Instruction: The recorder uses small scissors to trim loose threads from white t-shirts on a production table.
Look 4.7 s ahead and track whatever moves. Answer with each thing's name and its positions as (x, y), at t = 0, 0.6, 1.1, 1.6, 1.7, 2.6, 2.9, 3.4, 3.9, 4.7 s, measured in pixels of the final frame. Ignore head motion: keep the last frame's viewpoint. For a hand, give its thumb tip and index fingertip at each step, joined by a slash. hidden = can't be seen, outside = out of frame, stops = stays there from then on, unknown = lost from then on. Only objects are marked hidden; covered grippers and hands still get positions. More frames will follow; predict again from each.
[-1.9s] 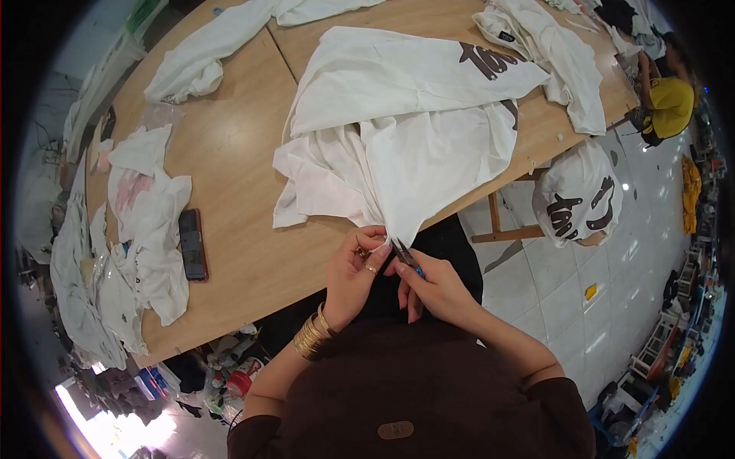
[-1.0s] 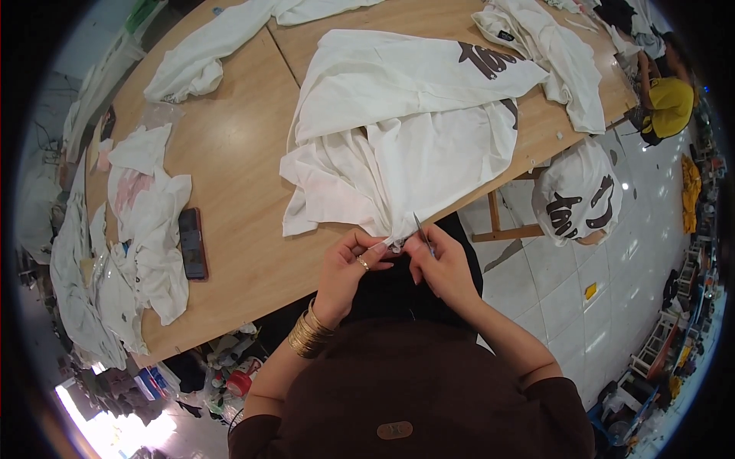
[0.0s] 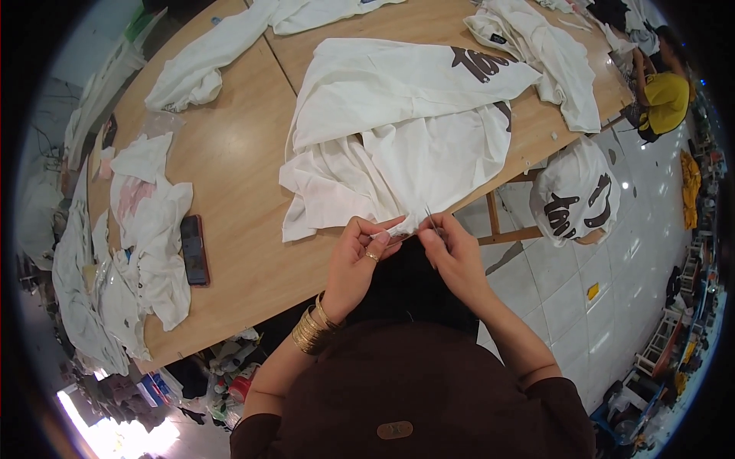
small blue-handled scissors: (435, 226) (411, 263) (412, 259) (410, 260) (410, 259) (413, 261) (414, 262) (416, 262) (442, 242) (432, 229)
right hand: (419, 236)/(422, 236) (415, 238)/(402, 270) stops

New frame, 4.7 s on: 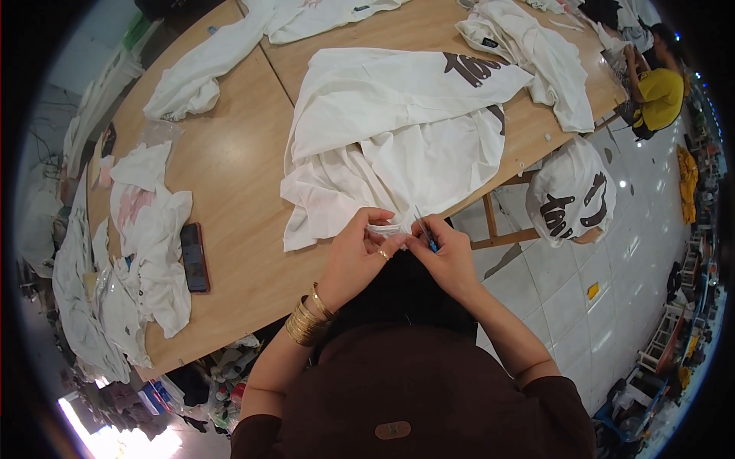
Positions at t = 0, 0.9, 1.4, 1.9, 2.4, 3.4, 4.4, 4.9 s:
small blue-handled scissors: (427, 233) (427, 232) (409, 261) stops
left hand: (394, 234)/(384, 227) (375, 229)/(376, 240) (378, 234)/(376, 243) (383, 239)/(380, 244) (384, 241)/(381, 245) unknown
right hand: (408, 239)/(418, 234) (410, 237)/(419, 228) (414, 237)/(402, 269) (410, 233)/(403, 267) (411, 233)/(406, 268) (408, 240)/(408, 275) stops

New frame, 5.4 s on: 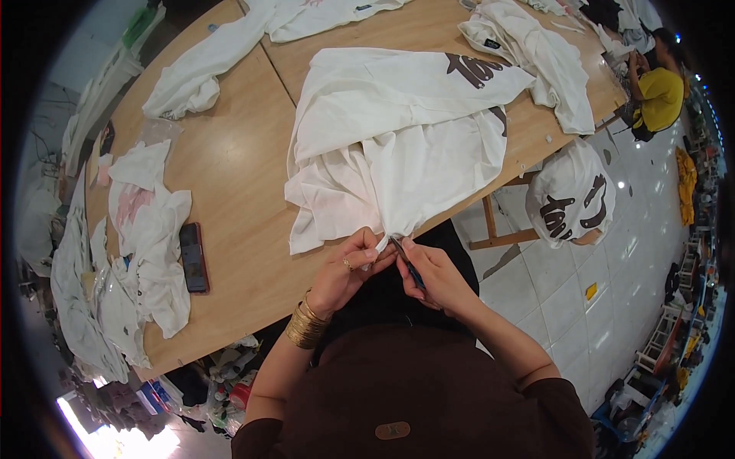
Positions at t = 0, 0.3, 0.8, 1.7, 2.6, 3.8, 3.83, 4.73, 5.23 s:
left hand: (373, 249)/(369, 254) (377, 249)/(371, 257) (373, 249)/(370, 257) (371, 244)/(366, 253) (366, 251)/(361, 255) (350, 252)/(374, 245) (350, 253)/(375, 246) (358, 260)/(361, 265) (362, 268)/(358, 274)

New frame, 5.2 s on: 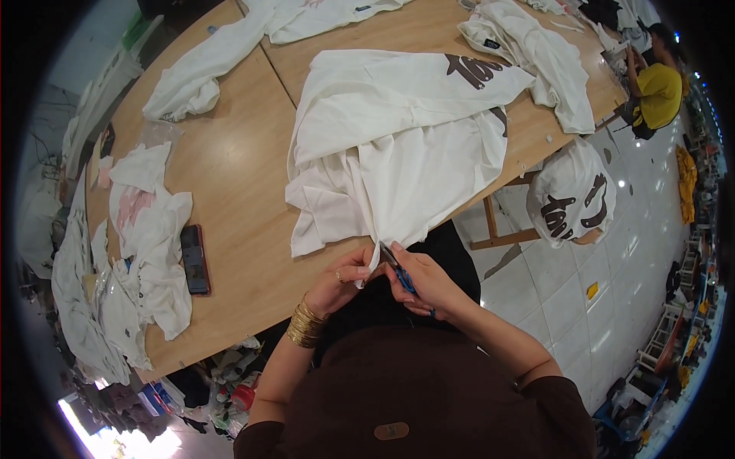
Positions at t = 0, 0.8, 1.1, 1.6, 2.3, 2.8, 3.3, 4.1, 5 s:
small blue-handled scissors: (399, 270) (398, 267) (432, 251) (444, 221) (460, 210) (413, 256) (412, 258) (406, 261) (406, 257)
left hand: (363, 269)/(360, 275) (382, 254)/(378, 248) (384, 249)/(376, 247) (371, 228)/(369, 233) (382, 222)/(382, 221) (387, 233)/(384, 228) (385, 236)/(384, 234) (383, 235)/(380, 237) (386, 237)/(380, 243)
right hand: (399, 242)/(393, 279) (398, 241)/(394, 273) (410, 252)/(421, 252) (429, 235)/(433, 235) (436, 216)/(437, 218) (415, 233)/(402, 264) (417, 232)/(405, 262) (407, 238)/(400, 269) (409, 236)/(399, 264)

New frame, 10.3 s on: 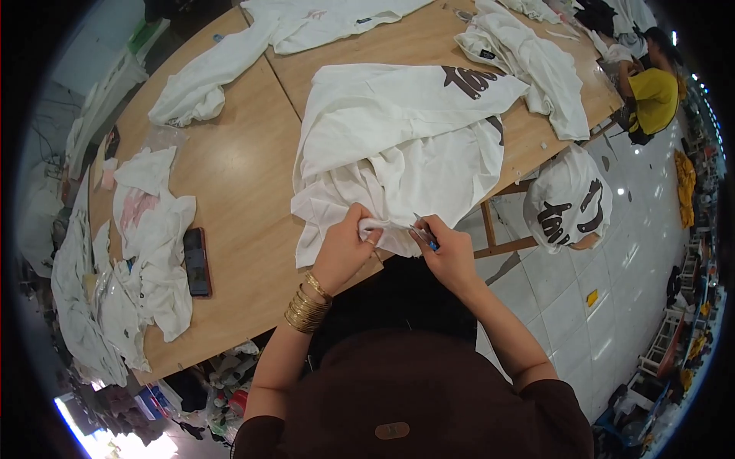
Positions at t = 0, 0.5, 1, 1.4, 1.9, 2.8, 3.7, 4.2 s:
small blue-handled scissors: (426, 234) (449, 229) (435, 219) (424, 232) (408, 250) (406, 252) (403, 258) (401, 256)
left hand: (380, 233)/(373, 227) (398, 236)/(393, 233) (382, 222)/(388, 229) (380, 223)/(384, 233) (383, 227)/(388, 237) (378, 234)/(377, 245) (369, 235)/(368, 245) (367, 238)/(367, 248)
right hand: (414, 234)/(422, 226) (432, 232)/(440, 224) (419, 222)/(428, 215) (423, 233)/(419, 241) (410, 231)/(404, 265) (405, 230)/(406, 266) (403, 235)/(404, 274) (399, 234)/(401, 270)

